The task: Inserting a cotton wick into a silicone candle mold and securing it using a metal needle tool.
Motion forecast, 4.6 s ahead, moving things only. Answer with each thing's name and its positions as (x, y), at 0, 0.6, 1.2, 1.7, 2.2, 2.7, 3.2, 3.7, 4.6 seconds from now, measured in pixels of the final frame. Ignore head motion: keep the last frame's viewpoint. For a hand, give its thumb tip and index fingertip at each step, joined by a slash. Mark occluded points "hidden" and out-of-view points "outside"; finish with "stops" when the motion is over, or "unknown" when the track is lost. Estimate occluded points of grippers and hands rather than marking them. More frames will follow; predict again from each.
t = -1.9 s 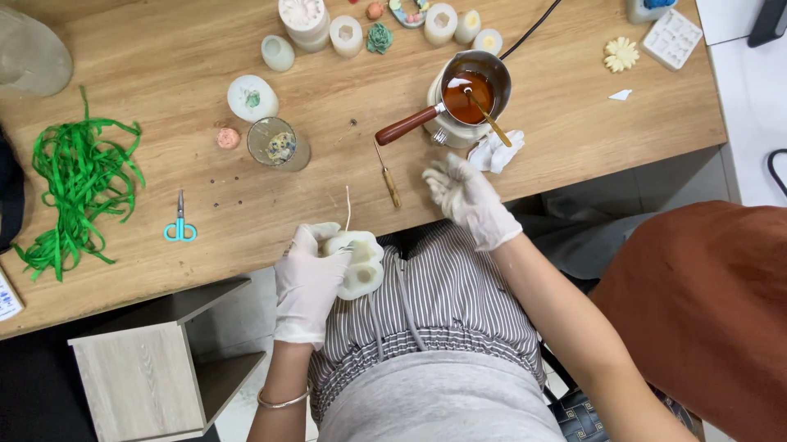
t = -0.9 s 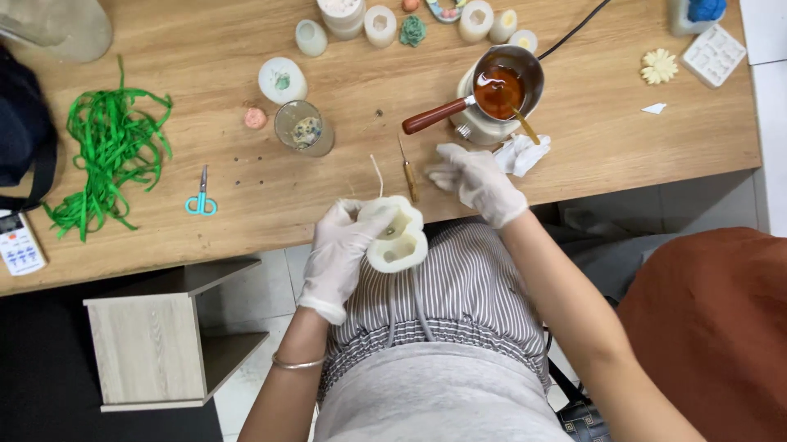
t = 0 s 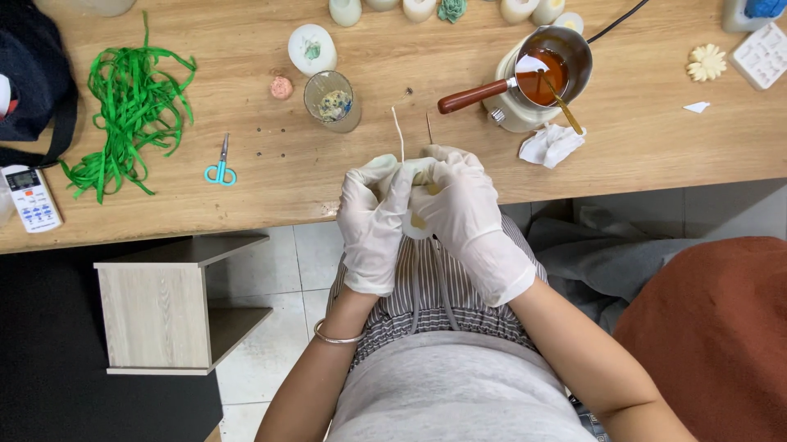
white silicone candle mold: (417, 199) (407, 192) (405, 176) (419, 175) (424, 191) (428, 189) (420, 167) (422, 169) (426, 179)
white cotton wick: (401, 138) (401, 183) (401, 170) (407, 165) (418, 182) (420, 181) (404, 161) (408, 163) (418, 180)
left hand: (406, 179)/(392, 169) (385, 164)/(379, 163) (390, 166)/(372, 163) (391, 156)/(373, 135) (397, 143)/(409, 138) (400, 146)/(414, 141) (388, 145)/(392, 131) (395, 145)/(395, 131) (414, 138)/(414, 123)
right hand: (413, 192)/(418, 181) (413, 215)/(418, 199) (424, 213)/(421, 191) (432, 199)/(439, 136) (433, 209)/(424, 169) (449, 199)/(426, 170) (428, 198)/(432, 171) (428, 185)/(444, 172) (425, 206)/(427, 188)

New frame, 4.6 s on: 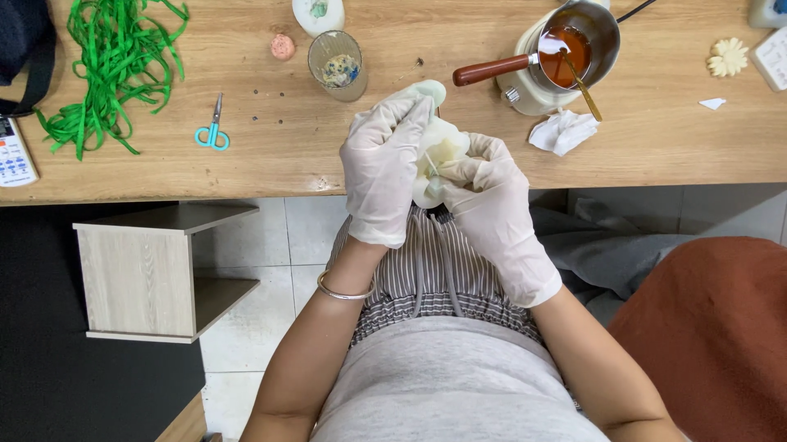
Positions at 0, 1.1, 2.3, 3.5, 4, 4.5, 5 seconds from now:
white silicone candle mold: (438, 157) (438, 123) (436, 116) (452, 96) (491, 116) (470, 132) (449, 116)
white cotton wick: (429, 157) (438, 124) (435, 112) (457, 94) (489, 110) (483, 91) (475, 66)
left hand: (429, 110)/(430, 94) (406, 135)/(421, 84) (405, 122)/(425, 84) (425, 97)/(441, 59) (457, 113)/(466, 81) (446, 135)/(450, 119) (437, 150)/(423, 111)
right hand: (433, 186)/(437, 167) (439, 161)/(445, 137) (467, 171)/(453, 147) (457, 141)/(477, 135) (470, 152)/(481, 151) (506, 142)/(515, 152) (448, 121)/(449, 124)

